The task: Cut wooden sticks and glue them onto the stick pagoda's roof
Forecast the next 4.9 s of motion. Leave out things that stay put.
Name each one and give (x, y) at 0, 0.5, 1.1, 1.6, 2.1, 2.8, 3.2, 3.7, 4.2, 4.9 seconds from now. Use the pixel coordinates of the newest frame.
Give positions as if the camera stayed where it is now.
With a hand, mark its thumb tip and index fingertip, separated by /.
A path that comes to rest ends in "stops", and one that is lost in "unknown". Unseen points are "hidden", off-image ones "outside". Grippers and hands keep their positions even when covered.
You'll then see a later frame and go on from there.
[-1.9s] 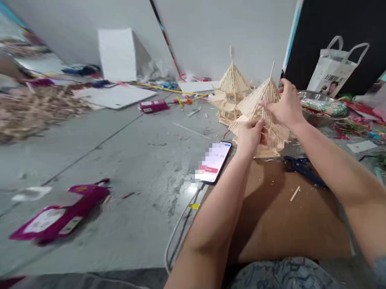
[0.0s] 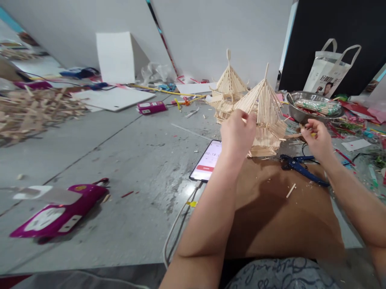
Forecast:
short wooden stick: (291, 190) (291, 190) (290, 179) (289, 170) (285, 156) (278, 130) (294, 193) (294, 189) (294, 188) (290, 182)
left hand: (253, 115)/(251, 122) (287, 166)/(281, 170) (294, 193)/(286, 188) (284, 175)/(283, 176) (255, 119)/(256, 126) (274, 136)/(274, 141) (288, 193)/(282, 192) (288, 190)/(282, 190) (288, 189)/(281, 191) (285, 184)/(279, 186)
right hand: (302, 130)/(307, 121) (301, 154)/(300, 156) (295, 187)/(293, 188) (293, 163)/(291, 166) (286, 114)/(285, 110) (312, 131)/(311, 130) (296, 143)/(293, 143) (295, 144)/(292, 145) (330, 146)/(327, 145) (343, 150)/(340, 150)

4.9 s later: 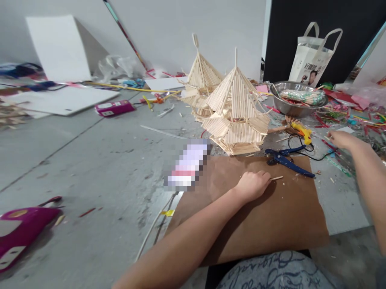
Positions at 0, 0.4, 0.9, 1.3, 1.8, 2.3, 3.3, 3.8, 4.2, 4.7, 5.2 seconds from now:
blue pipe cutter: (283, 160) (283, 160) (283, 160) (283, 160) (283, 160) (283, 160) (283, 160) (283, 160) (283, 160) (290, 156) (294, 149)
longer wooden stick: hidden (289, 133) (232, 112) (230, 110) (230, 108) (230, 106) (230, 107) (232, 109) (235, 128) (255, 152) (261, 157)
left hand: (270, 180)/(265, 183) (271, 159)/(271, 157) (235, 122)/(239, 131) (230, 119)/(236, 126) (230, 115)/(237, 123) (230, 114)/(236, 122) (233, 113)/(237, 121) (232, 118)/(234, 125) (238, 138)/(237, 145) (250, 165)/(251, 172) (258, 167)/(260, 172)
right hand: (328, 140)/(325, 140) (288, 132)/(290, 130) (254, 110)/(259, 108) (258, 116)/(262, 117) (259, 121)/(263, 123) (260, 123)/(263, 125) (276, 132)/(278, 134) (300, 142)/(299, 143) (293, 157)/(295, 157) (295, 162)/(296, 160) (293, 156)/(294, 160)

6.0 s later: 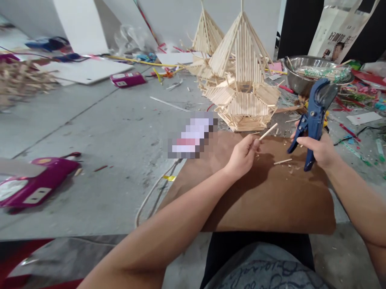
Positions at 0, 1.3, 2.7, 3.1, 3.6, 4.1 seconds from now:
blue pipe cutter: (314, 118) (284, 137) (276, 145) stops
longer wooden stick: (268, 132) (266, 139) (267, 145) (266, 144) (267, 145) (267, 149)
left hand: (260, 142)/(263, 147) (261, 144)/(261, 147) (270, 149)/(268, 156) (265, 148)/(265, 148) (268, 149)/(273, 153) (262, 150)/(268, 149)
right hand: (297, 139)/(292, 124) (290, 151)/(284, 137) (285, 158)/(276, 141) (283, 159)/(278, 141) (283, 158)/(275, 138) (280, 159)/(273, 140)

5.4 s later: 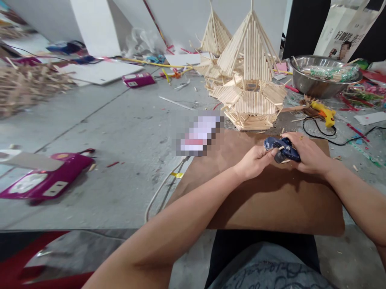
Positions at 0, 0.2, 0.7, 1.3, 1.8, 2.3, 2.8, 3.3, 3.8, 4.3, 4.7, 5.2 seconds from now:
longer wooden stick: (279, 149) (279, 149) (278, 150) (278, 154) (279, 154) (273, 149) (274, 148) (274, 148) (273, 150) (272, 145) stops
left hand: (280, 152)/(276, 164) (280, 152)/(279, 163) (274, 151)/(279, 152) (272, 155)/(277, 157) (272, 156)/(279, 155) (269, 151)/(278, 150) (269, 151)/(277, 150) (270, 150)/(276, 153) (268, 151)/(270, 153) (270, 149)/(271, 151) (271, 150)/(271, 155) (269, 149)/(274, 151)

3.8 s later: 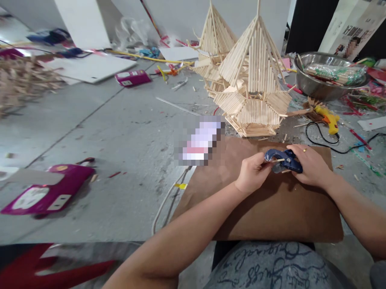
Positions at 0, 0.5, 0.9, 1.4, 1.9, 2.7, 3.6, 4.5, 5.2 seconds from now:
left hand: (273, 162)/(274, 164) (274, 160)/(275, 161) (275, 161)/(275, 166) (274, 160)/(278, 161) (275, 162)/(281, 160) (274, 162)/(280, 161) (271, 160)/(273, 157) (279, 161)/(283, 162) (280, 162)/(281, 170)
right hand: (290, 168)/(285, 149) (293, 165)/(288, 147) (293, 165)/(288, 148) (292, 165)/(288, 148) (293, 165)/(287, 151) (293, 166)/(288, 152) stops

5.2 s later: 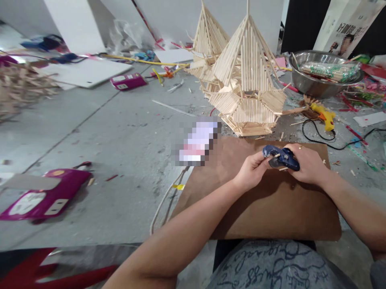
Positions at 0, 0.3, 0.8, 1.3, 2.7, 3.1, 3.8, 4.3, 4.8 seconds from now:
left hand: (276, 160)/(278, 167) (276, 159)/(282, 161) (272, 159)/(277, 155) (276, 160)/(273, 168) (277, 160)/(268, 172) (274, 156)/(276, 159) (277, 161)/(269, 169) (278, 165)/(269, 172) (278, 166)/(272, 172)

